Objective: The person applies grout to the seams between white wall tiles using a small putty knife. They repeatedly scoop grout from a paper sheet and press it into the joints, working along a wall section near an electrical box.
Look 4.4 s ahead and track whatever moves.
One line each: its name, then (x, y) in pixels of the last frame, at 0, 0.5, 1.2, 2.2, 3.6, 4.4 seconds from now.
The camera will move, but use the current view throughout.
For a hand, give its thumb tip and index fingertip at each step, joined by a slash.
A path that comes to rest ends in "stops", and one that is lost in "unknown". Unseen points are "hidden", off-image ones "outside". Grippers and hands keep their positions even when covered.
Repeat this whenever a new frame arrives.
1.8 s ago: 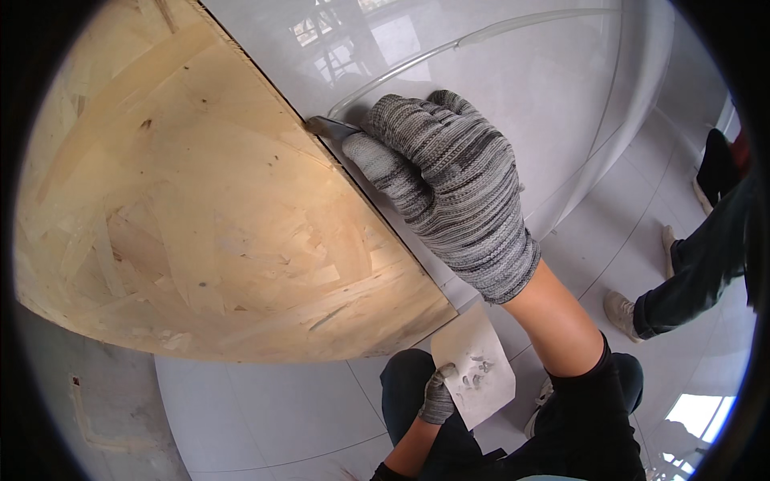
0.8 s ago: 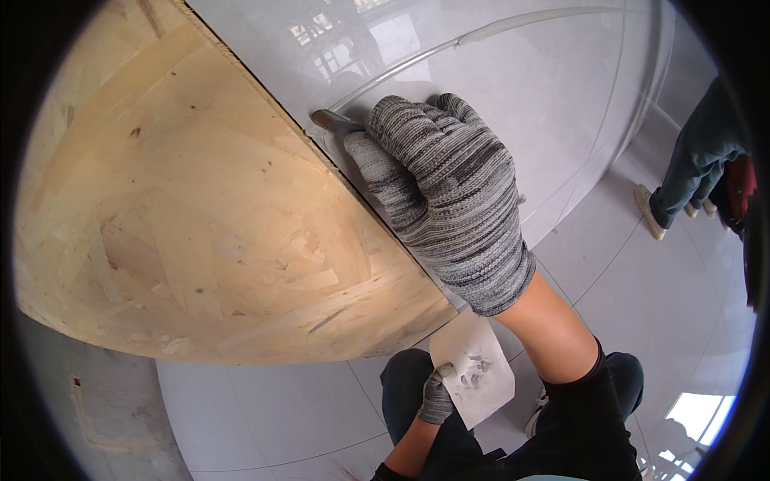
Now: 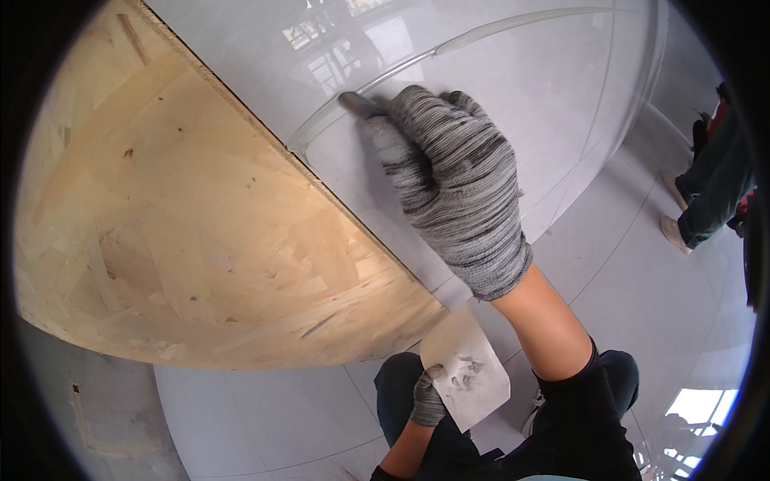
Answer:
small metal putty knife: (363, 108) (410, 83) (476, 56) (583, 46) (504, 306) (543, 285)
grout-smeared paper sheet: (464, 368) (467, 369) (470, 371) (474, 377) (463, 314) (500, 322)
left hand: (435, 372)/(450, 353) (438, 373)/(454, 355) (440, 375)/(455, 353) (445, 378)/(460, 360) (416, 310)/(450, 297) (454, 313)/(489, 293)
right hand: (371, 134)/(372, 109) (414, 101)/(418, 89) (479, 66)/(479, 71) (575, 54)/(575, 58) (520, 305)/(545, 300) (552, 295)/(559, 289)

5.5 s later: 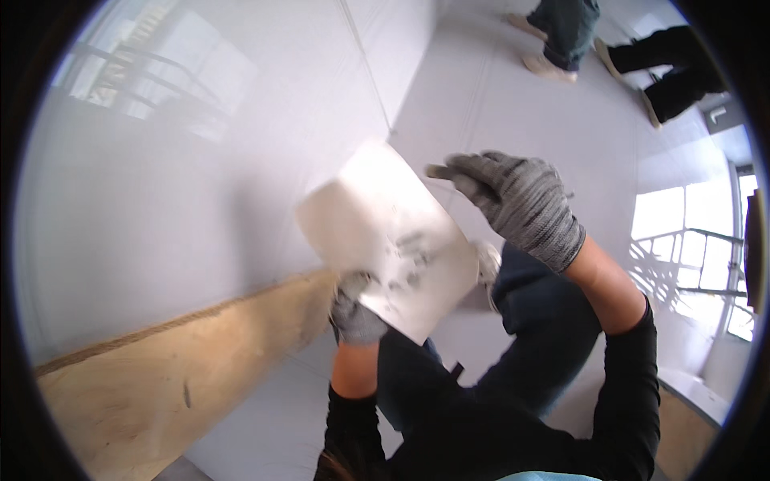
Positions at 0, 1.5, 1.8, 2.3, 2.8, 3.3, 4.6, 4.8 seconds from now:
small metal putty knife: (443, 173) outside outside outside (187, 2) outside (61, 166) (295, 457)
grout-smeared paper sheet: (390, 240) (373, 279) (373, 279) (380, 276) (385, 274) (387, 272) (411, 299) (383, 288)
left hand: (360, 274)/(389, 228) (345, 305)/(351, 271) (344, 303)/(349, 269) (348, 301)/(354, 273) (352, 301)/(357, 268) (354, 298)/(359, 265) (356, 317)/(355, 288) (355, 332)/(350, 305)
right hand: (457, 186)/(456, 172) outside/(202, 3) outside outside/(185, 4) outside/(169, 13) outside/(175, 3) (112, 191)/(41, 161) (302, 439)/(283, 394)

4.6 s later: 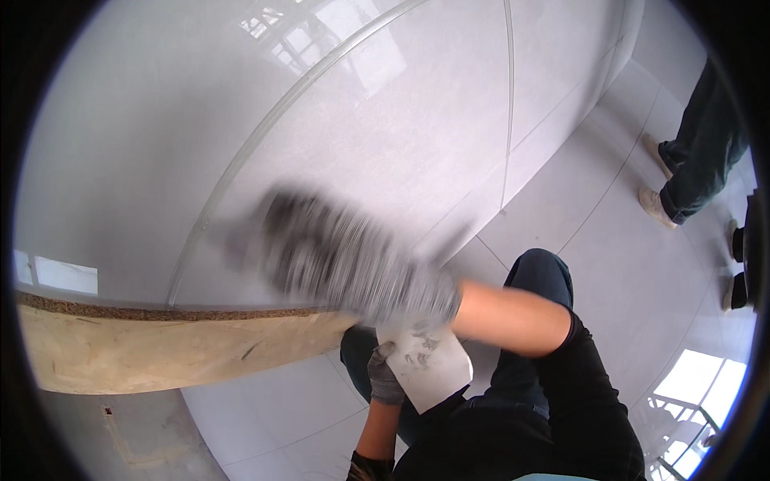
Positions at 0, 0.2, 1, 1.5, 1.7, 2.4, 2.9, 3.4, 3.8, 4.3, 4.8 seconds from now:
small metal putty knife: (235, 236) (300, 411) (359, 159) (355, 162) (351, 167) (423, 315) (472, 294) (421, 312) (426, 167) (315, 102) (322, 90)
grout-smeared paper sheet: (426, 361) (414, 341) (421, 346) (418, 344) (417, 344) (411, 323) (408, 343) (411, 340) (415, 342) (413, 354) (413, 353)
left hand: (381, 352)/(393, 331) (376, 360)/(384, 340) (388, 352)/(402, 332) (384, 351)/(402, 320) (382, 351)/(401, 321) (367, 335)/(393, 301) (370, 355)/(380, 324) (369, 364)/(397, 326) (392, 355)/(405, 330) (387, 362)/(400, 342) (384, 362)/(401, 339)
right hand: (269, 264)/(218, 229) (312, 405)/(312, 381) (344, 110)/(336, 143) (338, 108)/(330, 147) (316, 147)/(317, 141) (434, 318)/(438, 299) (480, 299)/(479, 285) (443, 318)/(448, 301) (433, 185)/(446, 186) (336, 113)/(350, 107) (341, 110)/(353, 97)

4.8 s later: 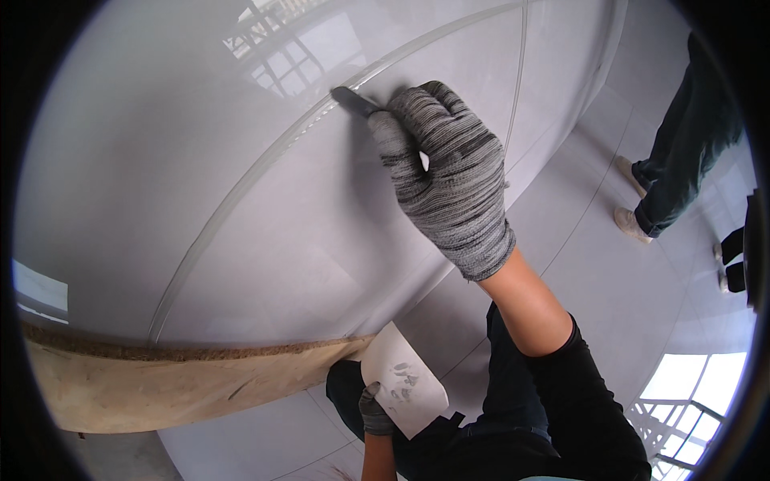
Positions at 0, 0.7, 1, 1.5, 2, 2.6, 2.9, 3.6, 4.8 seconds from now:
small metal putty knife: (359, 103) (343, 129) (345, 113) (350, 104) (463, 210) (447, 330) (459, 317) (437, 319) (477, 265)
grout-smeared paper sheet: (403, 379) (411, 373) (411, 374) (408, 373) (418, 358) (434, 340) (435, 335) (425, 338) (410, 357)
left hand: (374, 389)/(389, 366) (382, 382)/(393, 362) (384, 382)/(394, 362) (378, 383)/(391, 361) (385, 364)/(400, 344) (397, 345)/(417, 318) (405, 334)/(433, 314) (410, 342)/(429, 320) (390, 358)/(401, 344)
right hand: (377, 124)/(386, 115) (360, 157)/(374, 146) (361, 137)/(375, 127) (375, 128)/(379, 115) (481, 225)/(481, 219) (460, 335)/(460, 324) (469, 317)/(475, 313) (449, 319)/(450, 313) (478, 269)/(475, 275)

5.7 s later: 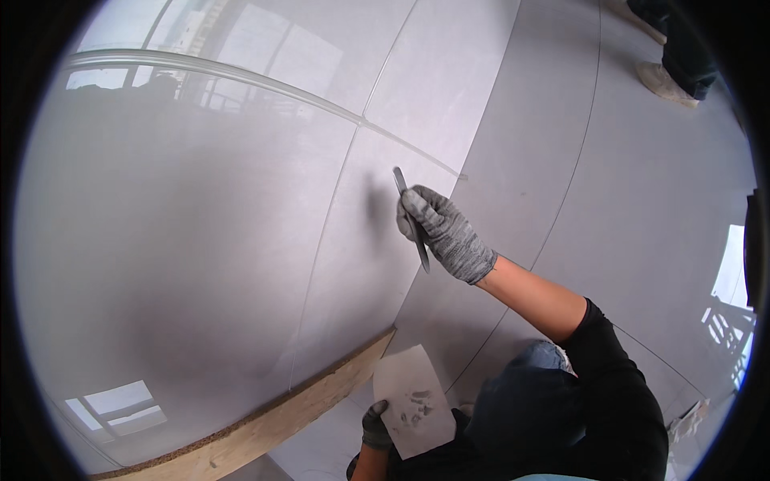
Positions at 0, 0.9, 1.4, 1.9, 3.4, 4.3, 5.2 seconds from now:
small metal putty knife: (413, 221) (389, 183) (388, 184) (387, 189) (383, 212) (375, 256) (366, 297)
right hand: (405, 192)/(404, 216) (382, 142)/(372, 177) (379, 146)/(370, 177) (377, 146)/(366, 179) (369, 191)/(361, 196) (363, 224)/(359, 248) (347, 259)/(350, 289)

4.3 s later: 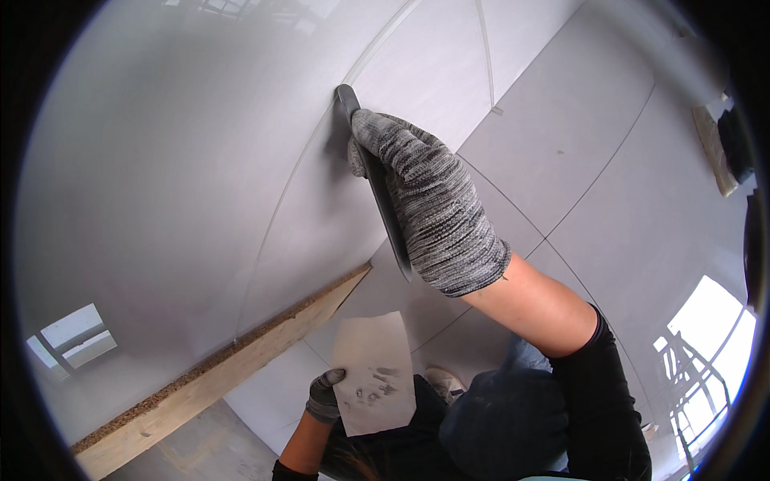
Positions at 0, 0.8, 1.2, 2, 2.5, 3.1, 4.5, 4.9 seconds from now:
small metal putty knife: (375, 180) (352, 249) (276, 283) (446, 379) (500, 362) (472, 376) (488, 366) (499, 326)
grout-smeared paper sheet: hidden hidden (376, 390) (424, 373) (459, 375) (430, 362) (447, 384) (441, 368)
right hand: (368, 125)/(352, 162) (332, 177)/(327, 230) (305, 321)/(290, 298) (448, 388)/(468, 367) (506, 367)/(523, 358) (473, 381)/(498, 371) (494, 377)/(505, 363) (512, 333)/(517, 321)

